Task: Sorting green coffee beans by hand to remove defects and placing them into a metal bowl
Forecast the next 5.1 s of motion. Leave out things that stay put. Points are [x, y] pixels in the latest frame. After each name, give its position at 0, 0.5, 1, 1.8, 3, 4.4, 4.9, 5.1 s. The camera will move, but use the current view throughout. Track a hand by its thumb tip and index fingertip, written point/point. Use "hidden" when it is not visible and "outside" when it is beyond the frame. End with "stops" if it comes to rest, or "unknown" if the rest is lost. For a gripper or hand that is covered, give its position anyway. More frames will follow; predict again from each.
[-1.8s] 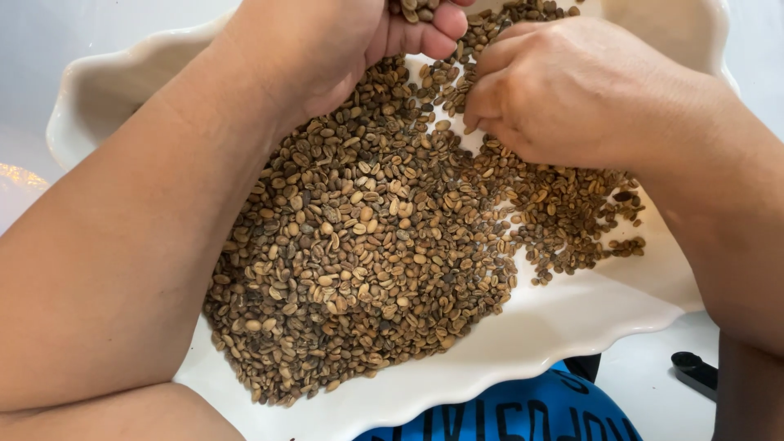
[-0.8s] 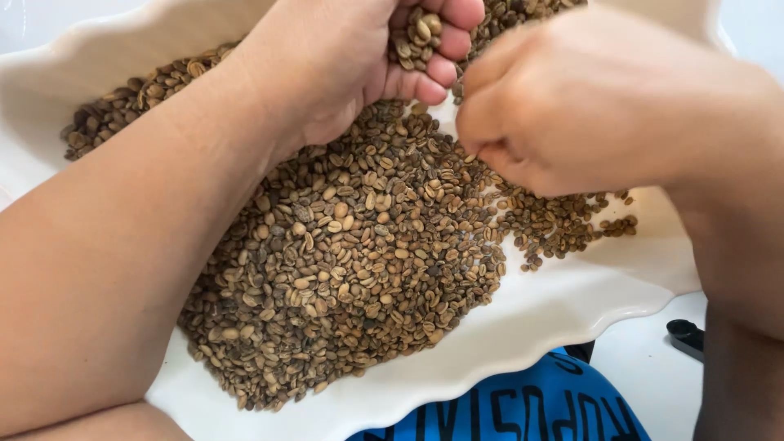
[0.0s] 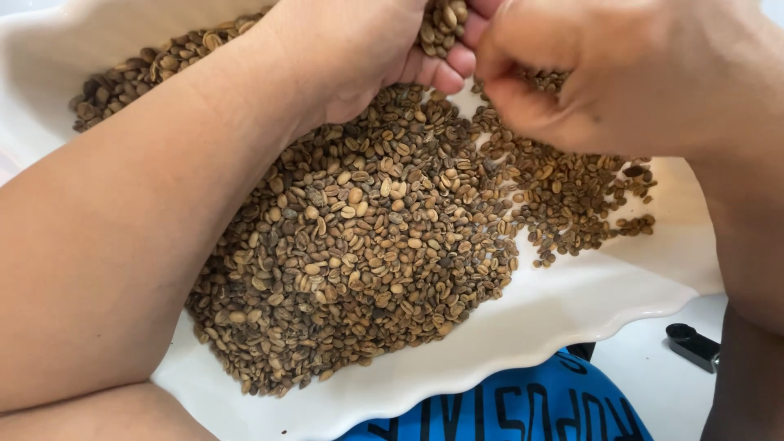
handful of green coffee beans: [442, 26] [436, 15] [436, 4] [437, 1] [444, 8] [446, 9] outside outside
left hand: outside/[491, 13] outside/[499, 2] outside outside outside outside outside outside
right hand: [477, 71]/[497, 83] [538, 56]/[545, 75] [585, 72]/[560, 90] [531, 78]/[512, 94] [567, 78]/[566, 97] [533, 130]/[531, 136] [545, 109]/[495, 75] [573, 63]/[520, 43]

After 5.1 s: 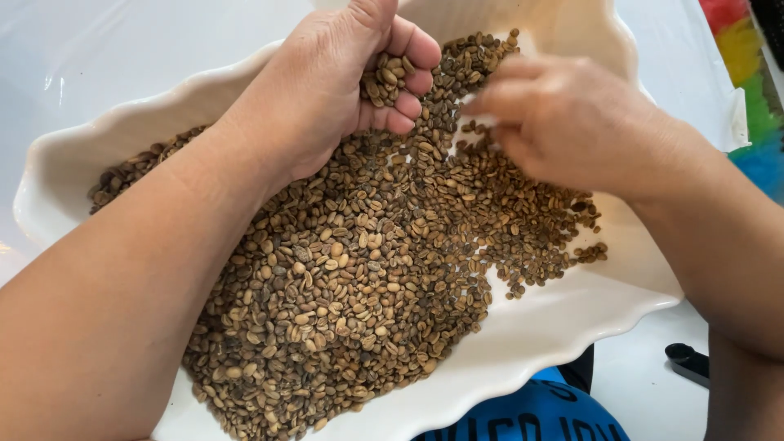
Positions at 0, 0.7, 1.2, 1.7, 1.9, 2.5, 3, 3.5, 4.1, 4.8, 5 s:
handful of green coffee beans: [386, 80] [382, 77] [384, 78] [383, 68] [384, 70] [382, 86] [382, 88] [383, 89] [382, 91] [399, 95] [396, 91]
left hand: outside/[432, 62] outside/[430, 55] outside/[432, 58] [384, 3]/[434, 43] outside/[434, 50] outside/[430, 68] outside/[429, 75] outside/[428, 74] [395, 4]/[428, 75] [412, 24]/[444, 80] [412, 31]/[441, 76]
right hand: [503, 126]/[459, 113] [486, 117]/[438, 92] [482, 159]/[445, 157] [478, 120]/[436, 116] [485, 97]/[457, 105] [464, 101]/[450, 108] [457, 96]/[460, 103] [447, 103]/[463, 110] [466, 73]/[481, 77] [540, 222]/[503, 210] [577, 191]/[541, 191]

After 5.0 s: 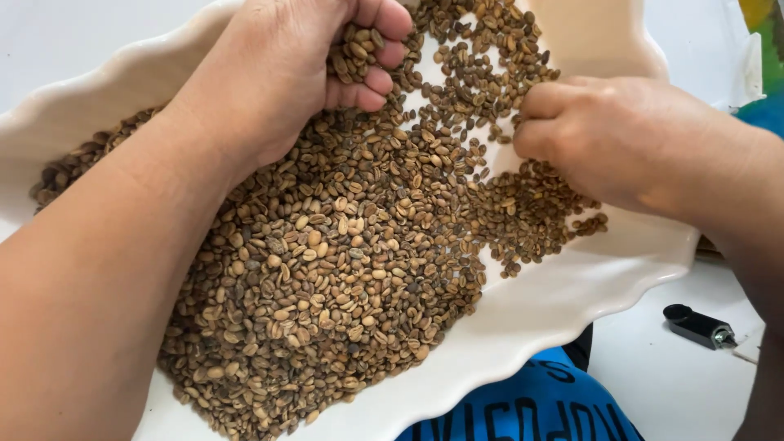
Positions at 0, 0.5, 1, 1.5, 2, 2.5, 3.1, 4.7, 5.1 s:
handful of green coffee beans: [355, 54] [356, 59] [361, 66] [370, 92] [389, 96] [382, 90] [382, 91] hidden hidden
left hand: outside/[406, 33] outside/[406, 39] outside/[410, 44] outside/[423, 71] outside/[438, 71] outside/[432, 66] outside/[428, 65] unknown
right hand: [567, 157]/[529, 159] [515, 114]/[495, 124] [472, 109]/[491, 130] [485, 107]/[495, 114] [492, 74]/[525, 86] [491, 131]/[500, 134] [489, 123]/[498, 130] [525, 130]/[497, 128] [549, 95]/[510, 101]

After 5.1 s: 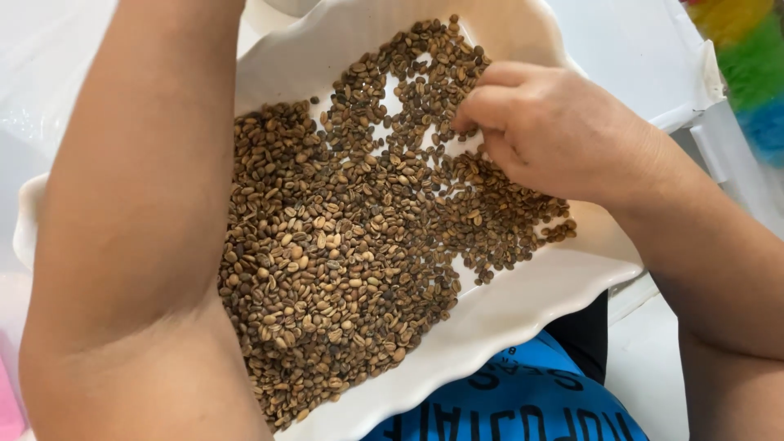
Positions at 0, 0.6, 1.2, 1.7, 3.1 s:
right hand: [494, 122]/[461, 129] [499, 88]/[464, 95] [457, 77]/[403, 44] [411, 206]/[351, 184] [445, 88]/[389, 57]

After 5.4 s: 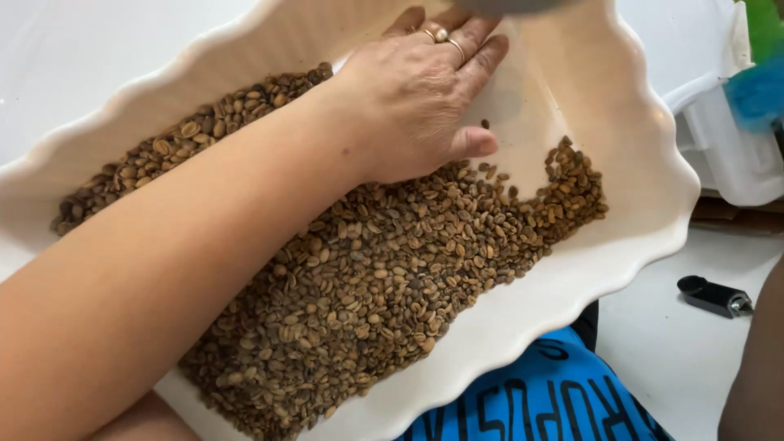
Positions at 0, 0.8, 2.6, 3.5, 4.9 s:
round metal bowl: [521, 6] [479, 122] [474, 167] stops
left hand: [500, 147]/[505, 41] [484, 298]/[465, 221] [436, 248]/[437, 210] [428, 234]/[443, 196] [423, 226]/[446, 198]
right hand: [743, 85]/[725, 73] [556, 114]/[538, 128] [567, 321]/[555, 300] [506, 214]/[480, 221] [515, 258]/[491, 256]

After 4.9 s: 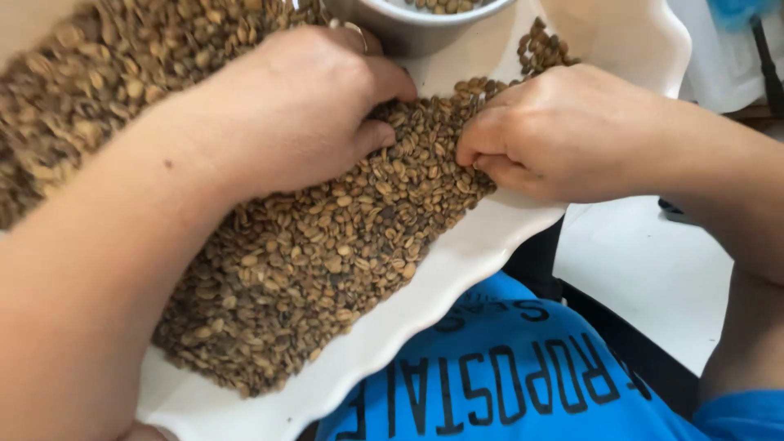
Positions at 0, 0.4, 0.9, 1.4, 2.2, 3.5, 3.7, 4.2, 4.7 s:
left hand: [386, 133]/[409, 99] [389, 132]/[408, 99] [391, 129]/[403, 89] [392, 141]/[396, 103] [369, 113]/[399, 75] [333, 94]/[371, 108] [309, 93]/[356, 100] [311, 85]/[354, 95] [308, 73]/[366, 71]
right hand: [493, 159]/[467, 164] [489, 160]/[493, 174] [489, 98]/[515, 126] [551, 106]/[541, 116] [527, 98]/[512, 100] [395, 147]/[374, 139] [401, 147]/[380, 143] [352, 153]/[331, 147] [362, 182]/[352, 164]

